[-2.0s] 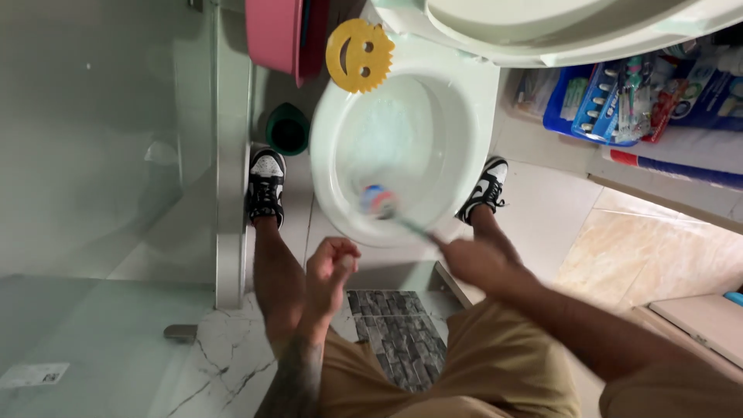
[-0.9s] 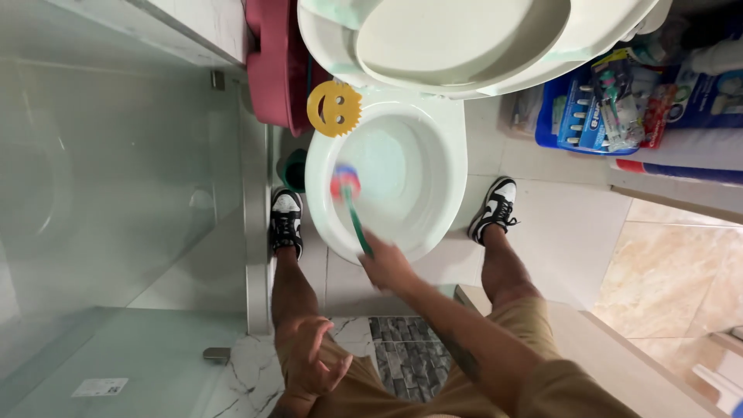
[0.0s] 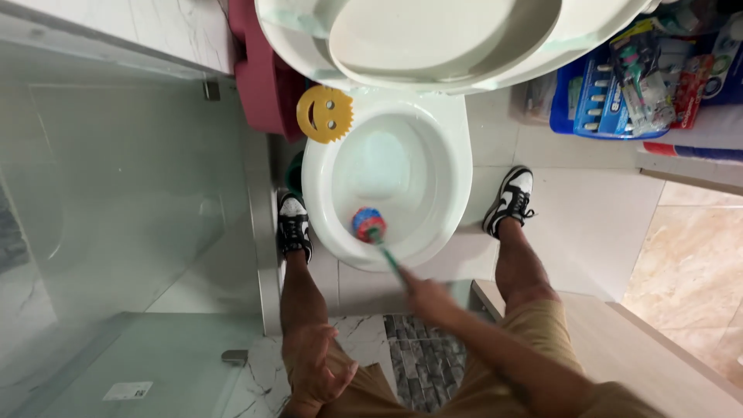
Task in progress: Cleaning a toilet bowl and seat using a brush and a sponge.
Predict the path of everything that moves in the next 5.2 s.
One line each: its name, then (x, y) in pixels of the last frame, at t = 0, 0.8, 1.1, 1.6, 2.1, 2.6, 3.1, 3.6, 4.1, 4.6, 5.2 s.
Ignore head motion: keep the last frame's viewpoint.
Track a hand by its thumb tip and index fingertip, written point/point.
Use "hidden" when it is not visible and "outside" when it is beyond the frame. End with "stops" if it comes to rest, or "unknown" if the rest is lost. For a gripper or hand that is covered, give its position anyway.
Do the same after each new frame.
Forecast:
green-handled toilet brush: (380, 245) (369, 209) (409, 220) (414, 181) (398, 239) (427, 169) (407, 189) (377, 189) (438, 166) (403, 230) (369, 181)
yellow smiley-face sponge: (325, 114) (325, 114) (325, 114) (325, 114) (327, 102) (327, 108) (307, 152) (323, 194) (425, 244) (380, 260) (385, 269)
left hand: (353, 357)/(334, 329) (354, 351)/(334, 322) (354, 351)/(334, 321) (354, 348)/(334, 321) (343, 140)/(335, 104) (333, 143)/(336, 117) (299, 150)/(285, 135) (332, 209)/(311, 185) (422, 248)/(424, 239) (384, 265)/(390, 264) (387, 272)/(382, 249)
right hand: (407, 288)/(399, 259) (400, 235)/(392, 219) (434, 246)/(426, 230) (430, 212)/(431, 194) (426, 266)/(420, 252) (454, 208)/(450, 190) (437, 217)/(432, 202) (387, 224)/(389, 206) (477, 199)/(466, 181) (448, 248)/(436, 234) (366, 209)/(373, 185)

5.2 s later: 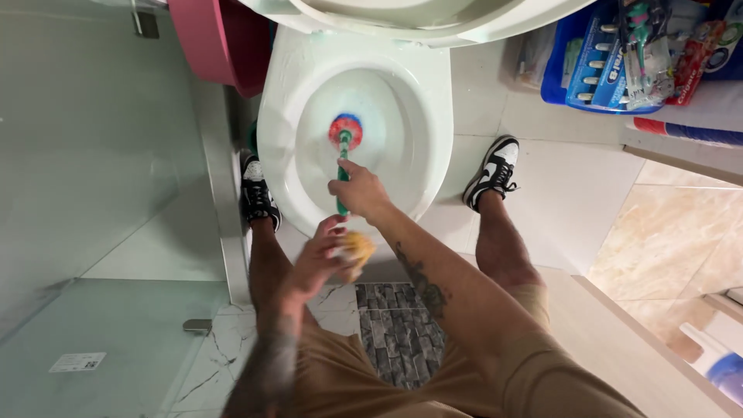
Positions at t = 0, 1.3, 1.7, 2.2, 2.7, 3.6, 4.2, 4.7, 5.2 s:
green-handled toilet brush: (344, 157) (345, 175) stops
yellow smiley-face sponge: (353, 253) (432, 199) (446, 122) (436, 165) (444, 101) (323, 43) (444, 85) (450, 101) (491, 52)
left hand: (357, 256)/(353, 231) (345, 242)/(355, 228) (338, 264)/(335, 248) (312, 330)/(303, 311) (309, 325)/(296, 300) (305, 324)/(289, 296) (306, 322)/(291, 290) stops
right hand: (338, 187)/(347, 161) (425, 220)/(425, 193) (450, 162)/(448, 141) (444, 185)/(437, 170) (437, 120)/(432, 91) (322, 88)/(302, 63) (448, 98)/(437, 74) (450, 123)/(444, 98) (476, 63)/(475, 46)

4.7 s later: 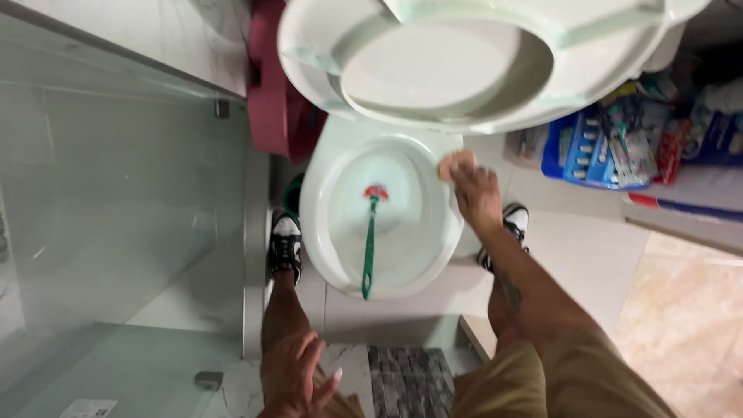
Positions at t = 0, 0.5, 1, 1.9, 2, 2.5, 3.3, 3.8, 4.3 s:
yellow smiley-face sponge: (456, 166) (491, 132) (470, 131) (547, 87) (531, 103) (615, 70) (399, 55) (325, 119) (304, 89)
left hand: (335, 369)/(320, 337) (332, 369)/(316, 340) (334, 369)/(317, 340) (336, 359)/(319, 331) (336, 359)/(319, 331) (339, 358)/(322, 327) (341, 350)/(324, 323) (343, 354)/(323, 328) (341, 360)/(323, 336)
right hand: (458, 185)/(451, 165) (478, 142)/(475, 129) (480, 127)/(483, 123) (557, 86)/(563, 80) (548, 81)/(553, 84) (632, 86)/(638, 74) (402, 8)/outside (339, 113)/(321, 93) (322, 101)/(302, 89)

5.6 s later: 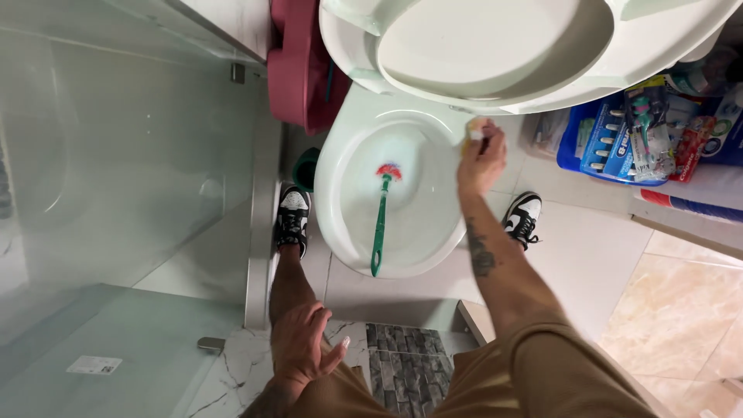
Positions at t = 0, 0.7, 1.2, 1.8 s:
yellow smiley-face sponge: (475, 135) (410, 209) (430, 223) (519, 212)
left hand: (345, 341)/(328, 312) (356, 335)/(341, 306) (362, 335)/(346, 305) (384, 318)/(372, 291)
right hand: (473, 141)/(479, 127) (429, 209)/(424, 199) (469, 214)/(463, 203) (536, 212)/(536, 206)

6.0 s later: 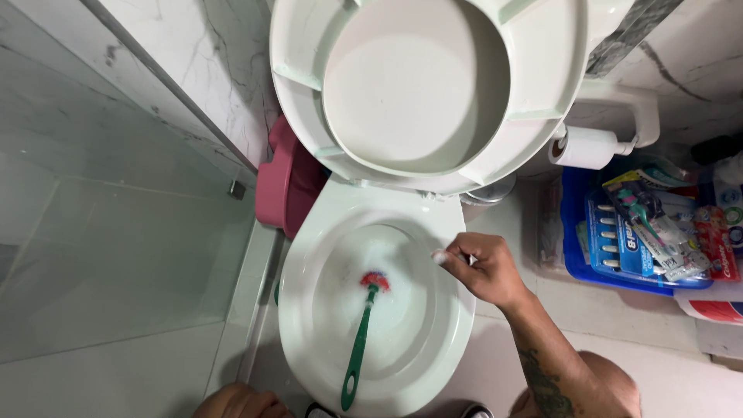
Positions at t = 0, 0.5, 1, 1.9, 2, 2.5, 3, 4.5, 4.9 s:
white toilet seat with lid: (418, 81) (418, 81) (431, 116) (444, 172) (436, 170) (454, 144) (445, 127) (450, 96) (445, 87)
right hand: (437, 258)/(451, 265) (584, 179)/(570, 171) outside outside outside outside outside outside outside

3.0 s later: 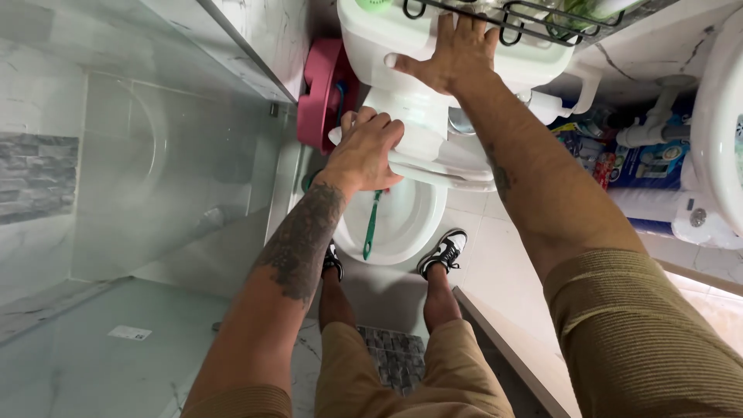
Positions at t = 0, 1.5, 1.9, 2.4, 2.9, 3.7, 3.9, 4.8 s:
white toilet seat with lid: (420, 159) (424, 153) (422, 151) (421, 145) (417, 140) (422, 130) (421, 131) (431, 133)
left hand: (398, 174)/(393, 145) (405, 168)/(407, 128) (402, 166)/(404, 129) (407, 157)/(409, 121) (400, 152)/(403, 115) (402, 135)/(398, 115) stops
right hand: (388, 66)/(449, 10) (380, 48)/outside (378, 49)/outside (376, 41)/outside (376, 38)/outside (382, 52)/outside (380, 55)/outside (494, 157)/(502, 113)

